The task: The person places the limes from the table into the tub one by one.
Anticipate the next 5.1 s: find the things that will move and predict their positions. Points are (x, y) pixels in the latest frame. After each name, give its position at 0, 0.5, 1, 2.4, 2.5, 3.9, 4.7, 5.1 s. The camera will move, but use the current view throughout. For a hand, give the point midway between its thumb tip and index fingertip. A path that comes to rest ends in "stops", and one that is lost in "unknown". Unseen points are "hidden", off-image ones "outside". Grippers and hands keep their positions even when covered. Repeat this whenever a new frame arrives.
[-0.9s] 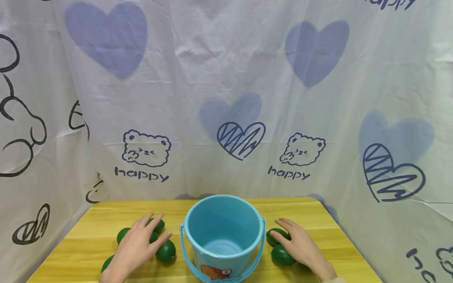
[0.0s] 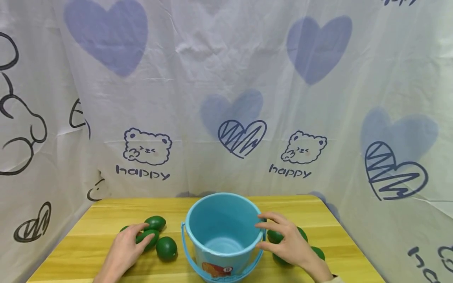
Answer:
green lime: (166, 248) (166, 248) (168, 248) (172, 241) (171, 239) (161, 216) (169, 209) (178, 209)
left hand: (156, 225) (163, 232) (171, 235) (179, 229) (178, 227) (174, 206) (180, 198) (188, 201)

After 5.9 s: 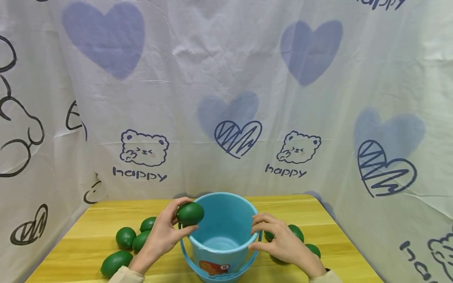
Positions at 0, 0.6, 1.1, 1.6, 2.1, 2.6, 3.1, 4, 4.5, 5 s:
green lime: (190, 214) (192, 216) (194, 216) (197, 218) (200, 227) (203, 236) (206, 246) stops
left hand: (197, 209) (198, 210) (198, 210) (198, 211) (199, 212) (194, 209) (183, 210) (159, 218) (141, 231) (127, 250)

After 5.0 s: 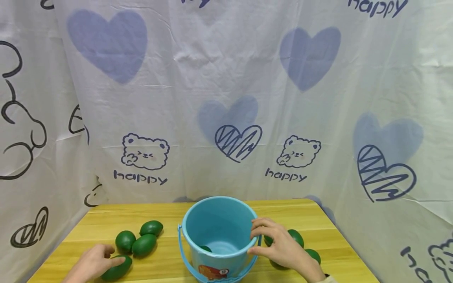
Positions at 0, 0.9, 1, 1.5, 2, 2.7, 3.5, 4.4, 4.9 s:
green lime: (117, 268) (118, 267) (118, 266) (119, 256) (125, 249) (136, 238) (149, 228) (168, 219) (177, 215)
left hand: (127, 253) (127, 257) (128, 257) (134, 245) (143, 237) (153, 226) (165, 215) (176, 210) (184, 206)

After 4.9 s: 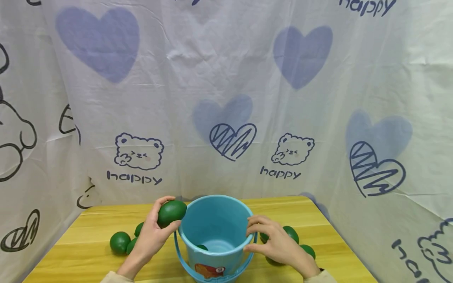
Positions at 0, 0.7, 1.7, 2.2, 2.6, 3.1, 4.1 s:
green lime: (171, 213) (186, 220) (221, 247) (221, 247) (221, 247) hidden hidden
left hand: (179, 205) (193, 212) (193, 214) (192, 211) (189, 209) (177, 210) (143, 225)

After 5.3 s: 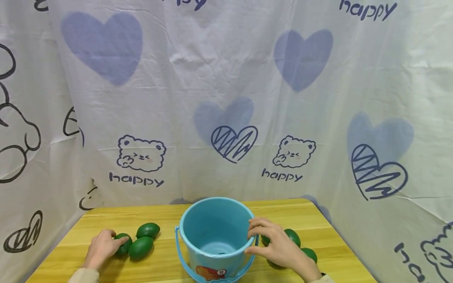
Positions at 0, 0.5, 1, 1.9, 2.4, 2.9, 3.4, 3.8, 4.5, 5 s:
green lime: (122, 244) (122, 244) (126, 237) (133, 225) (141, 221) (156, 218) (162, 215) (167, 211) (176, 211) (182, 213)

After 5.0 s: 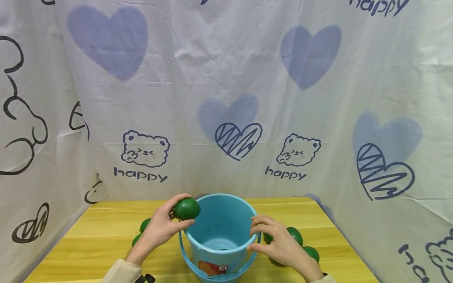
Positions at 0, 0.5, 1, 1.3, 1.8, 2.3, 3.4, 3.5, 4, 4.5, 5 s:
green lime: (186, 209) (191, 214) (221, 241) stops
left hand: (194, 206) (196, 209) (197, 211) (196, 210) (190, 206) (178, 212) (158, 221) (156, 222) (144, 232) (145, 232) (149, 235)

